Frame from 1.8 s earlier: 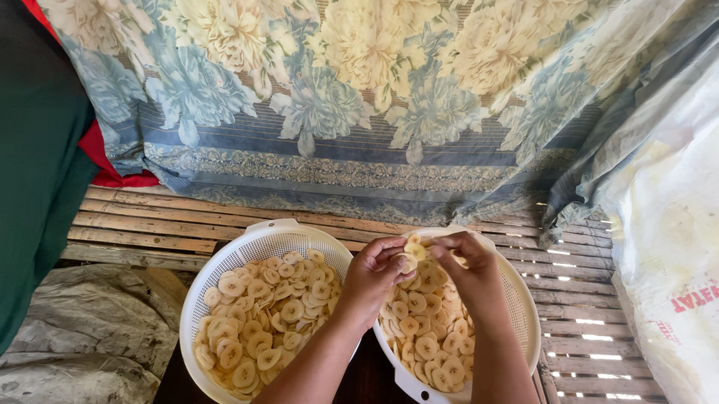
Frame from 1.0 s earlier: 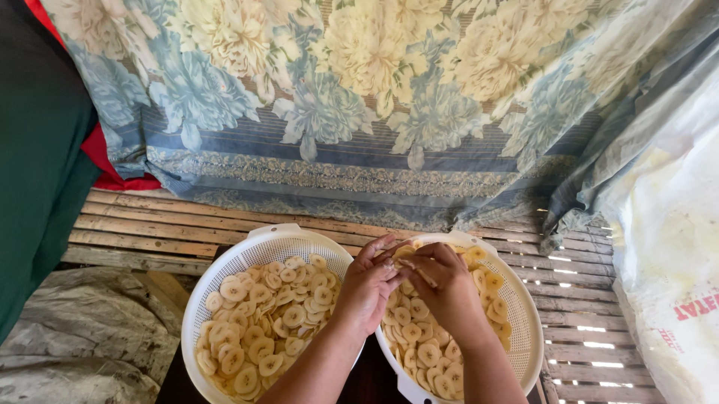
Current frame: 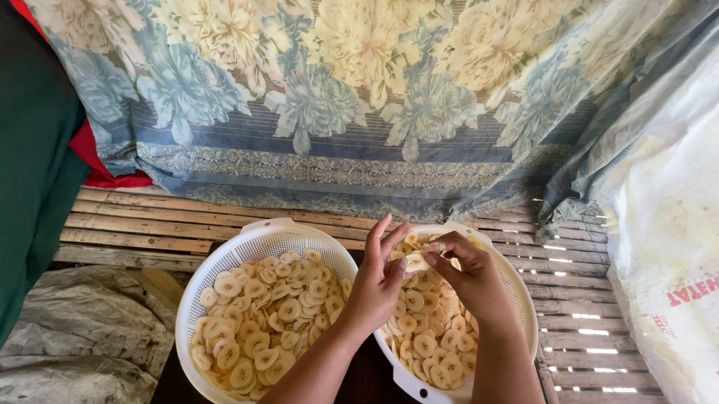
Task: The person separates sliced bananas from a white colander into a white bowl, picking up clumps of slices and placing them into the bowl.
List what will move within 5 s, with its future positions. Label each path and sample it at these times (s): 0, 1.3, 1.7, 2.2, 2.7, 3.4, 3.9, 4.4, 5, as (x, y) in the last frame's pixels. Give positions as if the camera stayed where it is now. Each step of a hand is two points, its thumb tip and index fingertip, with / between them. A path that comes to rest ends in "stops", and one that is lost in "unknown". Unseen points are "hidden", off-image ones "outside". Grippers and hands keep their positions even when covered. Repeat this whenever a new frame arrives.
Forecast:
white plastic colander bowl: (452, 313) (446, 310) (472, 298) (476, 297) (476, 297) (455, 303) stops
stack of banana slices: hidden hidden hidden hidden hidden (319, 293) (324, 308) (371, 249) (405, 234)
left hand: (405, 262)/(389, 216) (394, 241)/(393, 231) (391, 268)/(385, 266) (317, 284)/(317, 268) (332, 302)/(328, 273) (321, 317)/(323, 283) (327, 318)/(334, 299) (373, 250)/(379, 241) (406, 230)/(409, 225)
right hand: (428, 258)/(424, 250) (447, 255)/(445, 253) (449, 254)/(465, 272) (449, 234)/(454, 236) (446, 233)/(456, 227) (436, 226)/(435, 217) (428, 233)/(432, 215) (396, 247)/(387, 233) (445, 252)/(444, 239)

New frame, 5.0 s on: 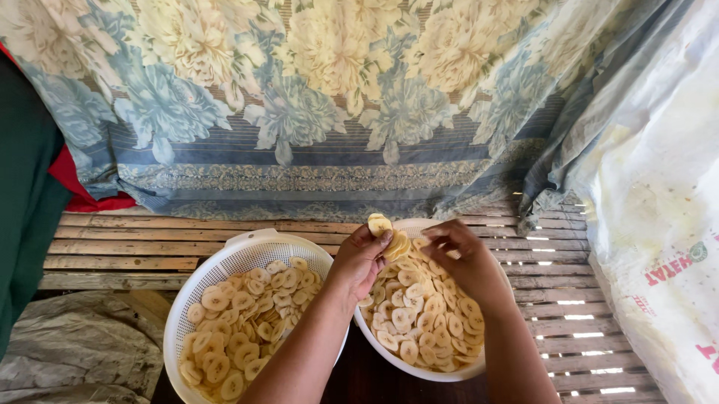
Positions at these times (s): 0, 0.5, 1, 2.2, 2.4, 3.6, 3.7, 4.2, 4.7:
stack of banana slices: (389, 237) (391, 240) (394, 244) (407, 255) (408, 258) (409, 251) (413, 247) (397, 246) (408, 242)
left hand: (389, 233)/(392, 228) (390, 237)/(393, 231) (398, 242)/(401, 239) (402, 248)/(407, 241) (405, 252)/(409, 242) (412, 255)/(415, 245) (411, 254)/(414, 241) (388, 240)/(388, 223) (405, 257)/(390, 209)
right hand: (426, 252)/(425, 239) (430, 242)/(425, 231) (439, 234)/(433, 235) (419, 251)/(413, 243) (433, 240)/(426, 237) (429, 251)/(427, 229) (429, 246)/(424, 234) (399, 263)/(396, 247) (411, 252)/(419, 232)

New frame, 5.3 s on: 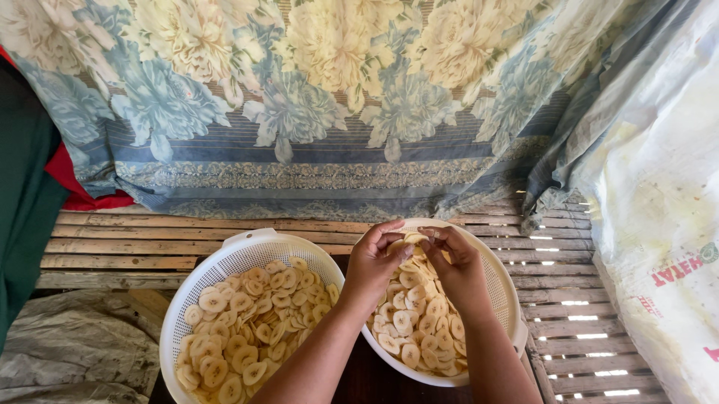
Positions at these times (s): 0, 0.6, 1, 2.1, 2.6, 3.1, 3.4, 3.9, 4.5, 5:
stack of banana slices: (410, 240) (390, 255) (407, 251) hidden hidden hidden hidden hidden hidden hidden
clump of banana slices: hidden hidden hidden hidden hidden hidden hidden (273, 263) (408, 258) (400, 249)
left hand: (410, 247)/(405, 222) (390, 238)/(393, 229) (403, 245)/(405, 233) (397, 240)/(374, 203) (370, 231)/(368, 225) (262, 305)/(271, 289) (263, 300)/(272, 291) (280, 264)/(284, 253) (406, 259)/(411, 246) (393, 249)/(396, 235)
right hand: (423, 246)/(420, 236) (435, 244)/(432, 231) (421, 253)/(417, 235) (450, 235)/(447, 241) (446, 232)/(440, 234) (442, 232)/(437, 240) (439, 234)/(432, 241) (432, 237)/(426, 240) (424, 245)/(424, 244) (414, 254)/(414, 238)

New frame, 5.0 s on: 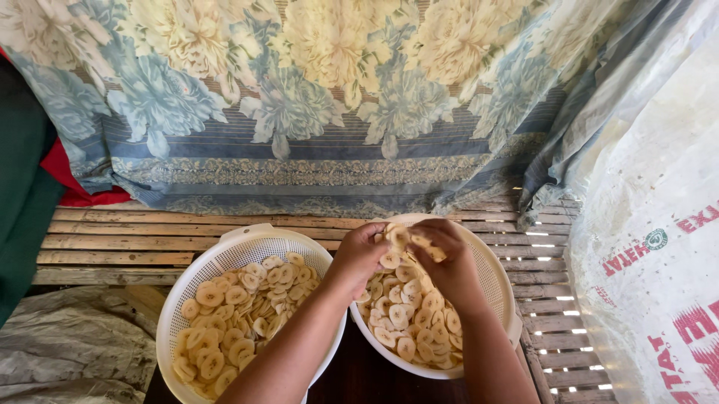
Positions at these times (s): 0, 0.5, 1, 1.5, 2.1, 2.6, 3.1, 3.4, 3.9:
left hand: (390, 244)/(393, 231) (382, 235)/(392, 236) (387, 240)/(397, 236) (400, 252)/(402, 235) (382, 236)/(390, 225) (386, 237)/(396, 230) (393, 242)/(398, 231) (397, 249)/(398, 231) (381, 232)/(384, 219)
right hand: (410, 249)/(410, 232) (444, 238)/(438, 217) (411, 246)/(406, 237) (404, 244)/(412, 232) (432, 231)/(431, 225) (418, 236)/(415, 231) (406, 249)/(404, 233) (426, 234)/(425, 225) (433, 233)/(429, 235)

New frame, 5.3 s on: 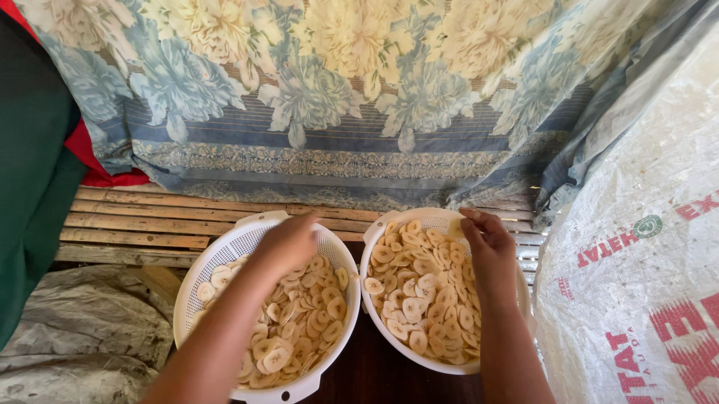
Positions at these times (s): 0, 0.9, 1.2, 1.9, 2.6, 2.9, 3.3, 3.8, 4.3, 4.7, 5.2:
large clump of banana slices: hidden hidden hidden (268, 270) (267, 270) (256, 267) (258, 247) (357, 235) (383, 246) (401, 254) (398, 252)
left hand: (315, 236)/(313, 217) (281, 274)/(247, 254) (272, 287)/(257, 253) (266, 286)/(255, 259) (257, 273)/(261, 262) (263, 262)/(266, 246) (246, 233)/(261, 232) (346, 217)/(364, 219) (378, 230)/(392, 233) (404, 245)/(406, 231) (397, 245)/(402, 231)
right hand: (465, 223)/(464, 213) (455, 225)/(454, 219) (452, 226)/(452, 221) (451, 225)/(450, 220) (452, 224)/(451, 221) (451, 225)/(450, 221) (448, 226)/(448, 228) (407, 250)/(407, 227) (439, 236)/(437, 230) (420, 252)/(419, 240) (458, 231)/(451, 223)

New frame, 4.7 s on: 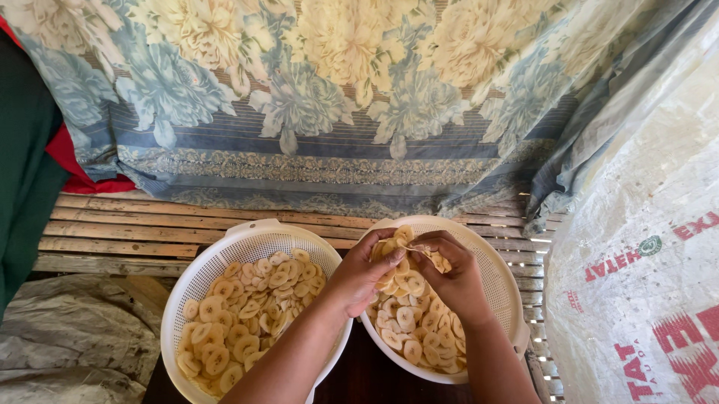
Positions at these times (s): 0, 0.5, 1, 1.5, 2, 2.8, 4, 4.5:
left hand: (399, 252)/(400, 236) (392, 251)/(396, 237) (391, 251)/(399, 242) (403, 262)/(409, 255) (403, 261)/(406, 258) (400, 254)/(402, 255) (390, 245)/(397, 246) (384, 237)/(388, 238)
right hand: (415, 258)/(414, 246) (453, 236)/(446, 228) (422, 250)/(414, 239) (429, 242)/(425, 238) (426, 247)/(421, 240) (416, 255)/(419, 250) (429, 248)/(424, 243) (462, 229)/(461, 230)

